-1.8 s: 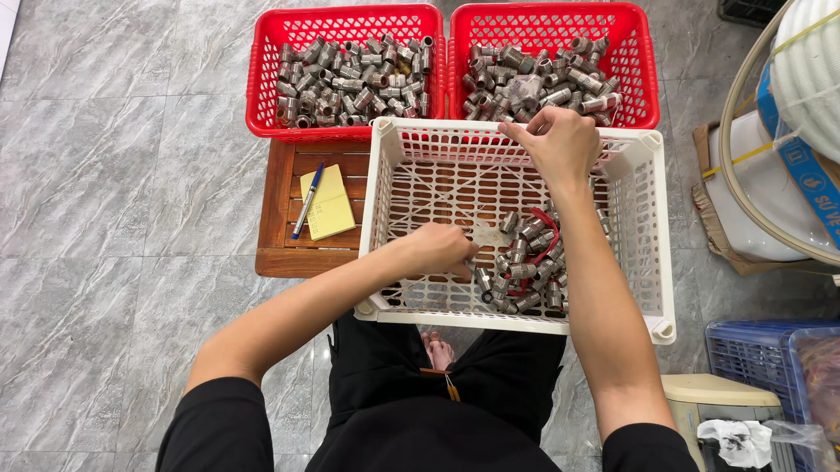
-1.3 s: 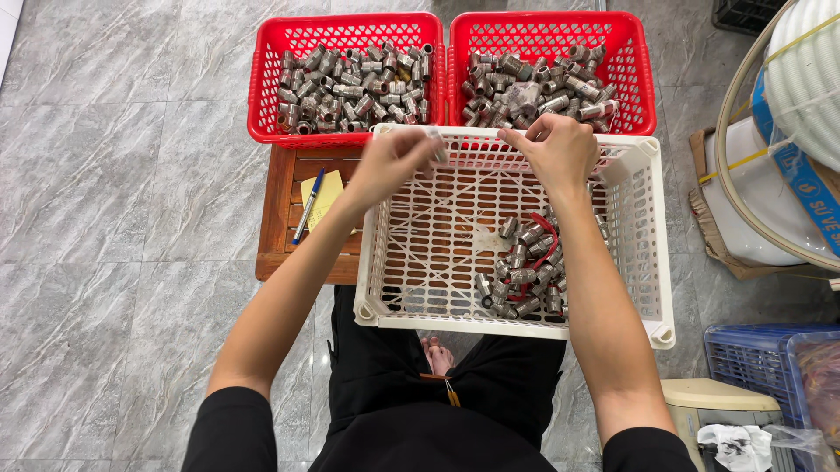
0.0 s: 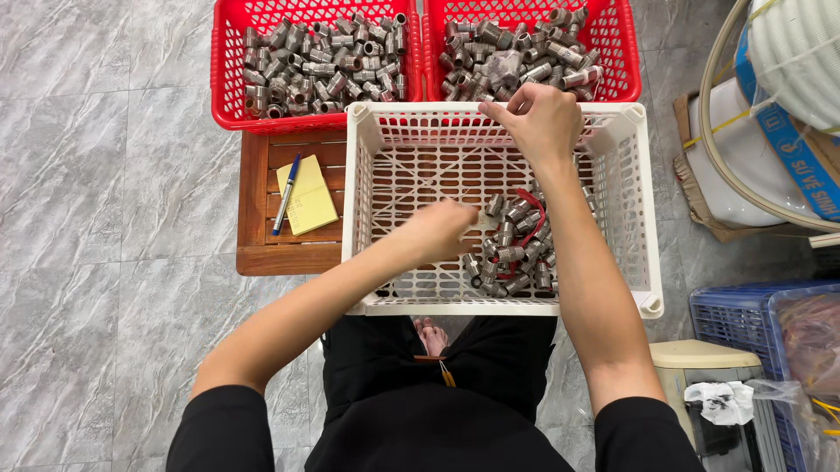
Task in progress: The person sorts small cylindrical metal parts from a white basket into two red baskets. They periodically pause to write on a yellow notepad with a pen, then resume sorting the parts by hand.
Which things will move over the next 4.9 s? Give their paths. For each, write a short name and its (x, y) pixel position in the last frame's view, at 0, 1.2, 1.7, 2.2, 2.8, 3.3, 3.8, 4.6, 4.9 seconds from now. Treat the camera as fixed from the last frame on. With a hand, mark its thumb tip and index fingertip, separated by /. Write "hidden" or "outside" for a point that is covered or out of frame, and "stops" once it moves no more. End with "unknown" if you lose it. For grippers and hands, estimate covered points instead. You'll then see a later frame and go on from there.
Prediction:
small cylindrical metal fitting: (472, 267) (427, 110) hidden hidden hidden hidden hidden hidden hidden
small cylindrical metal fitting: (495, 206) (495, 206) (495, 206) (494, 207) (494, 209) (463, 144) (377, 46) hidden hidden
left hand: (466, 251)/(467, 233) (439, 127)/(436, 102) (410, 63)/(389, 29) (492, 220)/(509, 195) (487, 219)/(489, 203) (462, 157)/(466, 139) (397, 59)/(376, 32) (484, 212)/(496, 198) (486, 223)/(499, 211)

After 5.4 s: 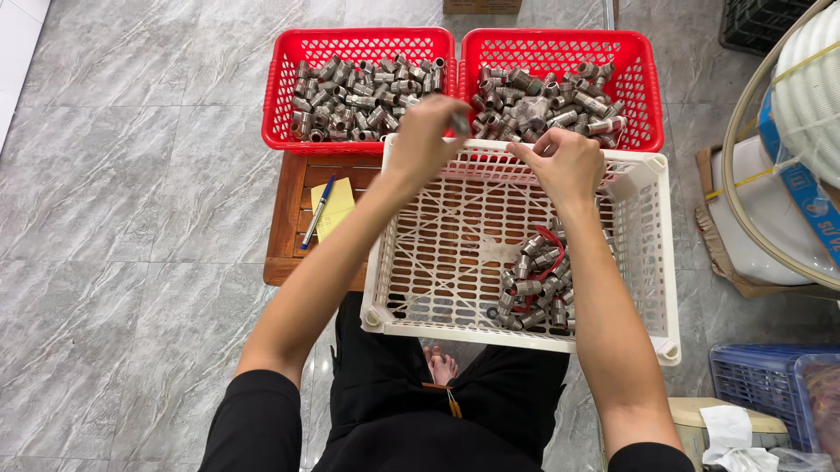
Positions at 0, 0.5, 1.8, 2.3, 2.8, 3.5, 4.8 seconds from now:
yellow notepad: (333, 208) (333, 208) (322, 176) (437, 137) (451, 148) (433, 131) (451, 165)
blue and silver pen: (318, 212) (318, 212) (295, 203) (411, 171) (415, 182) (484, 158) (499, 219)
left hand: (463, 137)/(471, 114) (339, 135)/(327, 127) (322, 182)/(309, 177) (426, 143)/(416, 139) (440, 152)/(436, 153) (414, 131)/(424, 133) (447, 154)/(451, 162)
right hand: (508, 144)/(538, 156) (510, 146)/(538, 155) (484, 152)/(499, 167) (461, 209)/(444, 182) (422, 219)/(412, 215) (487, 172)/(508, 191) (459, 195)/(469, 199)

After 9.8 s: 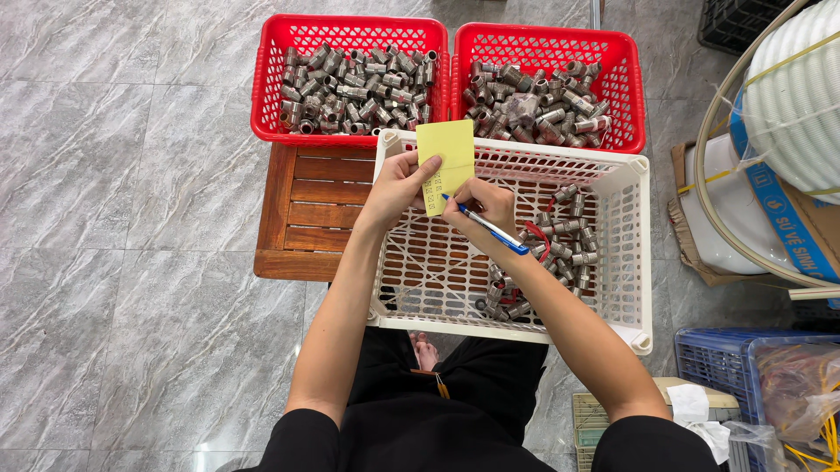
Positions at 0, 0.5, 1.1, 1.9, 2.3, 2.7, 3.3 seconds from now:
yellow notepad: (445, 165) (446, 165) (445, 166) (445, 166) (444, 166) (450, 180) (316, 159)
blue and silver pen: (486, 224) (486, 225) (486, 225) (486, 226) (492, 215) (454, 200) (315, 167)
left hand: (444, 154)/(446, 163) (443, 155)/(446, 163) (445, 155)/(446, 164) (444, 155)/(447, 163) (442, 156)/(445, 162) (462, 189)/(458, 174) (328, 160)/(310, 150)
right hand: (454, 198)/(461, 206) (454, 199)/(462, 208) (451, 202)/(459, 208) (453, 199)/(461, 209) (458, 184)/(462, 186) (473, 182)/(478, 137) (520, 185)/(520, 176)

